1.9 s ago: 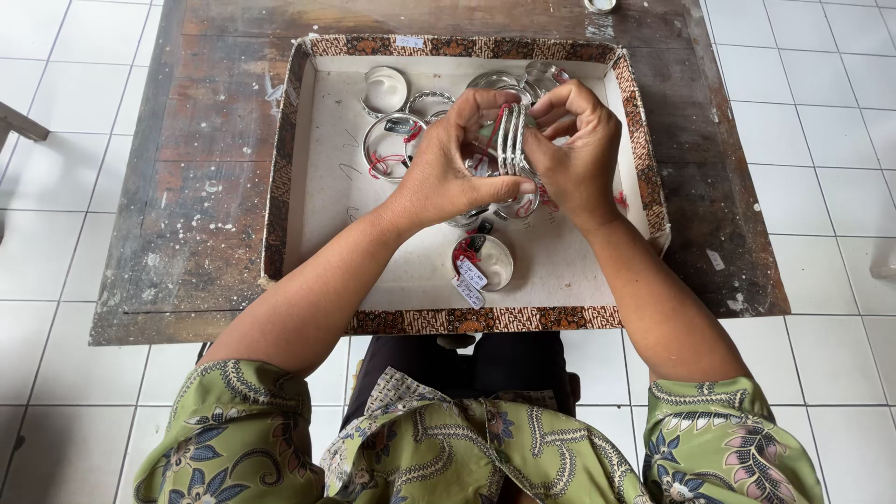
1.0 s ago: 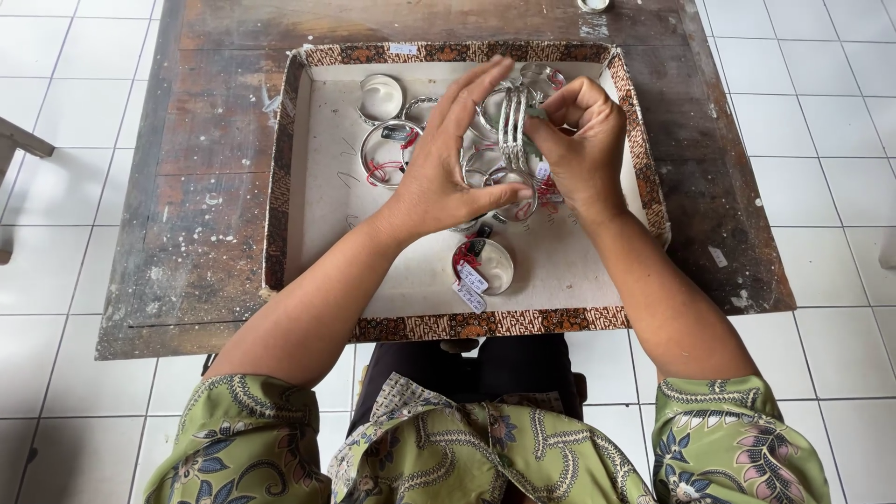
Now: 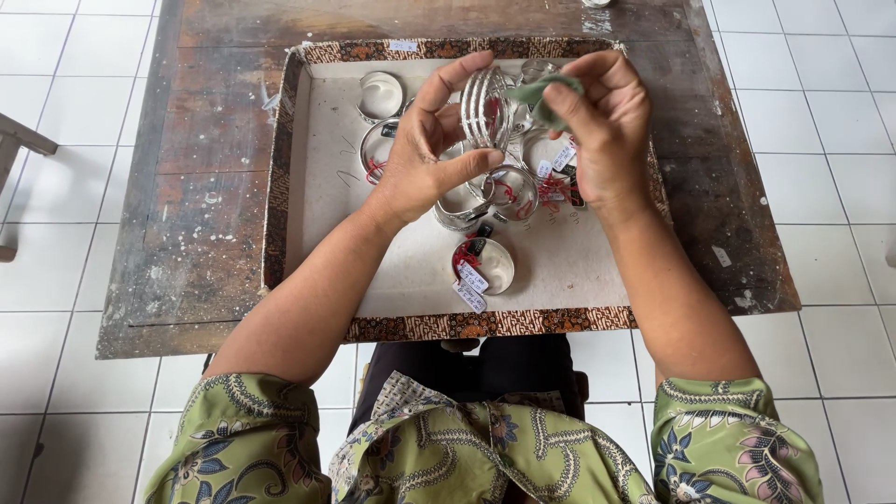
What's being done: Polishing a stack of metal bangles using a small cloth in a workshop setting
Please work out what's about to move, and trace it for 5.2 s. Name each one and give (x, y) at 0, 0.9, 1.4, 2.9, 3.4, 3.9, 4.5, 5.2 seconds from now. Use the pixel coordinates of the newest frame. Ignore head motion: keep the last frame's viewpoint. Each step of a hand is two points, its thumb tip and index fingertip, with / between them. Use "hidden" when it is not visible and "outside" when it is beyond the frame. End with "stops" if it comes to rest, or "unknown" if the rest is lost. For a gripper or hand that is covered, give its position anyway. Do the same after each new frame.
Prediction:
stack of silver bangles: (486, 109) (504, 158) (511, 146) (478, 111) (508, 138) (495, 158) (513, 146) (487, 159)
small green polishing cloth: (543, 98) (520, 130) (495, 132) (553, 80) (486, 124) (497, 127) (495, 142) (490, 122)
left hand: (504, 158)/(487, 59) (505, 140)/(513, 150) (527, 187)/(515, 103) (487, 128)/(484, 63) (524, 179)/(516, 94) (499, 133)/(499, 125) (531, 182)/(513, 107) (494, 125)/(487, 139)
right hand: (546, 86)/(567, 83) (514, 115)/(532, 122) (507, 121)/(528, 123) (547, 83)/(547, 79) (491, 136)/(514, 127) (506, 123)/(524, 122) (488, 141)/(517, 130) (489, 125)/(499, 124)

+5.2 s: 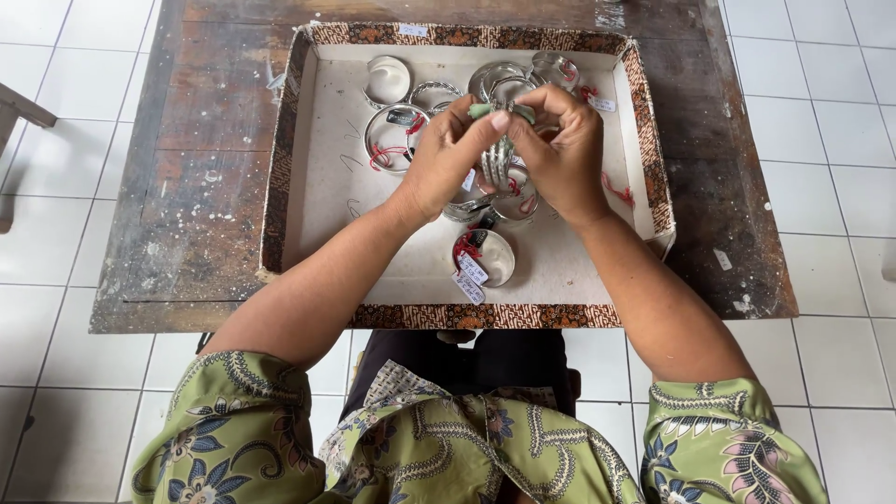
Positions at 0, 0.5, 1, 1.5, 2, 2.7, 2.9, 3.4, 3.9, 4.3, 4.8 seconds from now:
stack of silver bangles: (496, 150) (510, 142) (526, 121) (511, 136) (520, 137) (487, 110) (481, 102) (479, 96) (502, 104) (518, 115) (514, 83)
small green polishing cloth: (501, 112) (504, 120) (546, 96) (508, 119) (526, 116) (563, 80) (538, 105) (516, 122) (540, 113) (566, 99) (571, 66)
left hand: (506, 116)/(497, 130) (521, 136)/(497, 94) (538, 165)/(511, 50) (536, 180)/(541, 91) (538, 179)/(524, 98) (475, 88)/(477, 80) (477, 89)/(474, 62) (467, 81)/(463, 51) (464, 76)/(486, 67) (481, 94)/(479, 107) (504, 120)/(499, 120)
right hand: (500, 115)/(510, 115) (513, 123)/(512, 99) (532, 95)/(529, 107) (507, 128)/(511, 105) (509, 119)/(521, 111) (551, 86)/(564, 80) (530, 109)/(533, 106) (503, 123)/(506, 104) (535, 116)/(542, 119) (567, 107)/(552, 111) (568, 76)/(574, 53)

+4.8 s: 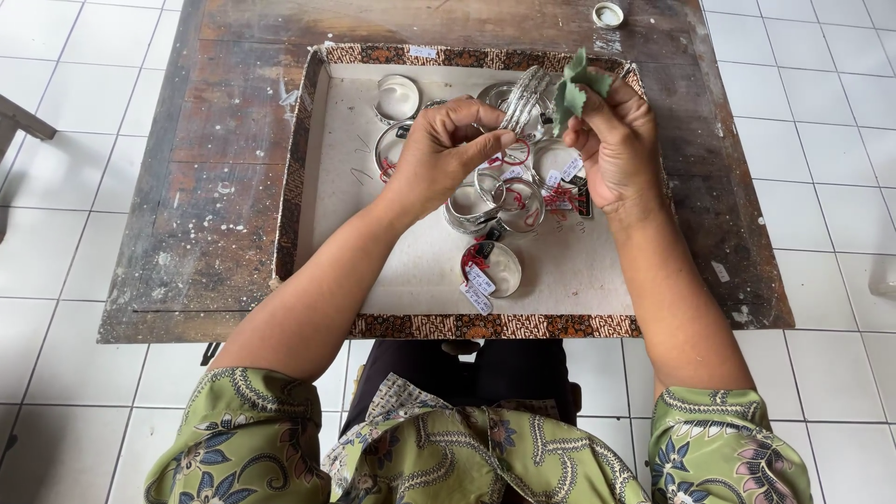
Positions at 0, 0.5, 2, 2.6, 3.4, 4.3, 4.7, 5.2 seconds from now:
stack of silver bangles: (524, 104) (510, 105) (519, 106) (529, 111) (494, 126) (487, 137) (476, 130) (486, 130)
small green polishing cloth: (577, 88) (553, 103) (512, 115) (557, 109) (507, 151) (491, 162) (489, 157) (498, 159)
left hand: (514, 137)/(509, 137) (519, 140)/(511, 143) (519, 143)/(508, 153) (526, 157)/(534, 148) (497, 112)/(502, 82) (465, 105)/(487, 92) (446, 92)/(476, 84) (488, 119)/(487, 78)
right hand: (574, 98)/(580, 77) (560, 110)/(572, 92) (526, 120)/(546, 109) (566, 122)/(567, 95) (511, 144)/(520, 150) (492, 158)/(492, 153) (502, 158)/(487, 124) (505, 151)/(504, 144)

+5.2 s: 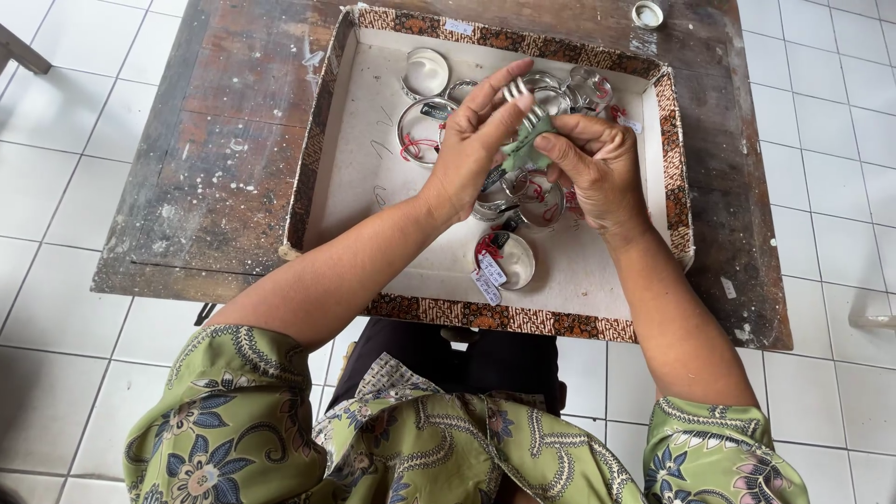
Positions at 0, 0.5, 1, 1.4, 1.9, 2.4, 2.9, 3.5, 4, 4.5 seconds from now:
stack of silver bangles: (522, 115) (524, 129) (510, 125) (524, 115) (529, 103) (536, 108) (523, 111) (521, 115) (563, 124) (570, 111)
small green polishing cloth: (529, 147) (523, 140) (509, 155) (526, 138) (524, 135) (530, 143) (520, 142) (526, 150) (581, 104) (579, 82)
left hand: (528, 103)/(531, 61) (526, 103)/(543, 89) (496, 80)/(537, 104) (526, 99)/(535, 69) (507, 73)/(530, 94) (539, 115)/(532, 64) (533, 106)/(532, 69) (529, 105)/(508, 83) (543, 114)/(542, 135) (549, 116)/(556, 131)
right hand: (537, 139)/(537, 132) (534, 144)/(534, 143) (518, 161)/(527, 161) (535, 139)/(533, 148) (536, 137)/(525, 129) (539, 130)/(541, 145) (531, 135)/(523, 128) (535, 132)/(528, 136) (599, 85)/(573, 105) (597, 101)/(588, 59)

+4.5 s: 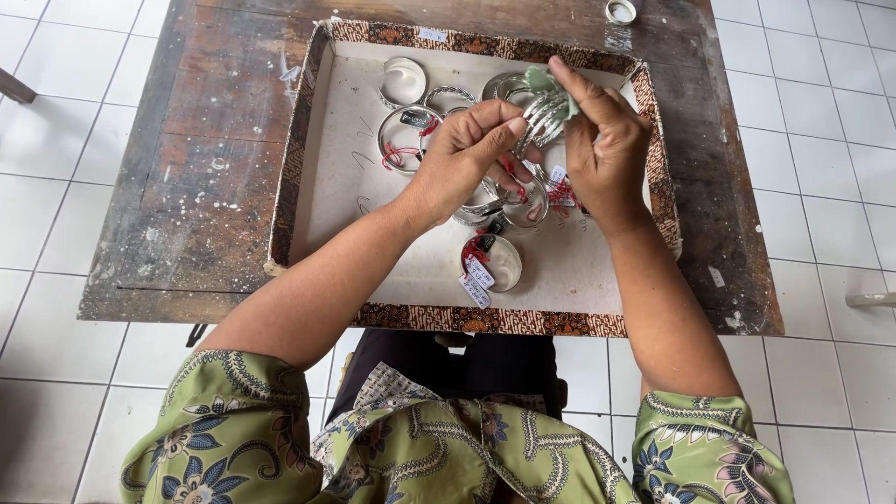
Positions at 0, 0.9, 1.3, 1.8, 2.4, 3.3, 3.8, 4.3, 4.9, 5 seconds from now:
stack of silver bangles: (545, 116) (529, 109) (543, 136) (539, 147) (566, 128) (542, 138) (564, 125) (558, 127) (539, 138) (546, 128)
small green polishing cloth: (552, 87) (572, 74) (544, 94) (539, 112) (556, 96) (551, 100) (567, 87) (551, 92) (547, 101) (556, 87)
left hand: (525, 122)/(533, 136) (509, 102)/(510, 121) (535, 135)/(543, 148) (539, 143)/(546, 163) (547, 170)/(555, 173) (535, 136)/(542, 147) (547, 159)/(538, 173) (547, 152)/(540, 169) (533, 140)/(536, 164) (534, 141)/(536, 166)
right hand: (571, 105)/(558, 64) (622, 94)/(577, 58) (565, 111)/(553, 79) (554, 112)/(547, 92) (555, 106)/(552, 104) (570, 109)/(555, 85) (574, 98)/(570, 76) (577, 109)/(555, 81) (561, 106)/(549, 81) (568, 103)/(558, 79)

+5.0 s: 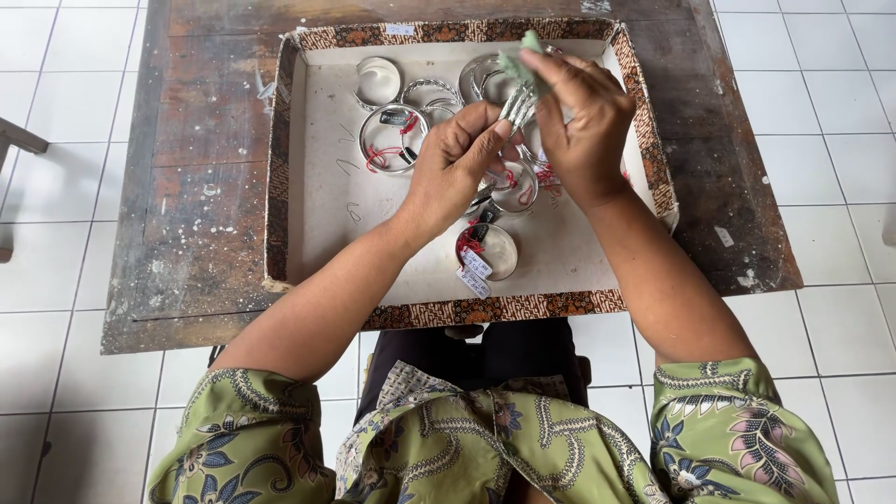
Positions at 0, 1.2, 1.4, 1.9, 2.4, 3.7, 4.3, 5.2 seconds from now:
stack of silver bangles: (519, 108) (526, 110) (497, 89) (472, 110) (482, 115) (479, 128) (484, 139) (502, 118)
small green polishing cloth: (524, 64) (535, 63) (527, 74) (486, 135) (494, 123) (498, 157) (509, 152) (539, 126)
left hand: (508, 123)/(515, 147) (516, 130)/(511, 156) (472, 100)/(476, 117) (453, 77)/(478, 51) (481, 109)/(498, 71) (462, 94)/(484, 81) (468, 106)/(472, 122) (474, 102)/(484, 117)
right hand: (538, 78)/(524, 55) (548, 80)/(535, 51) (513, 97)/(513, 73) (489, 139)/(475, 127) (493, 121)/(499, 139) (493, 148)/(478, 149) (506, 143)/(507, 156) (549, 85)/(532, 115)

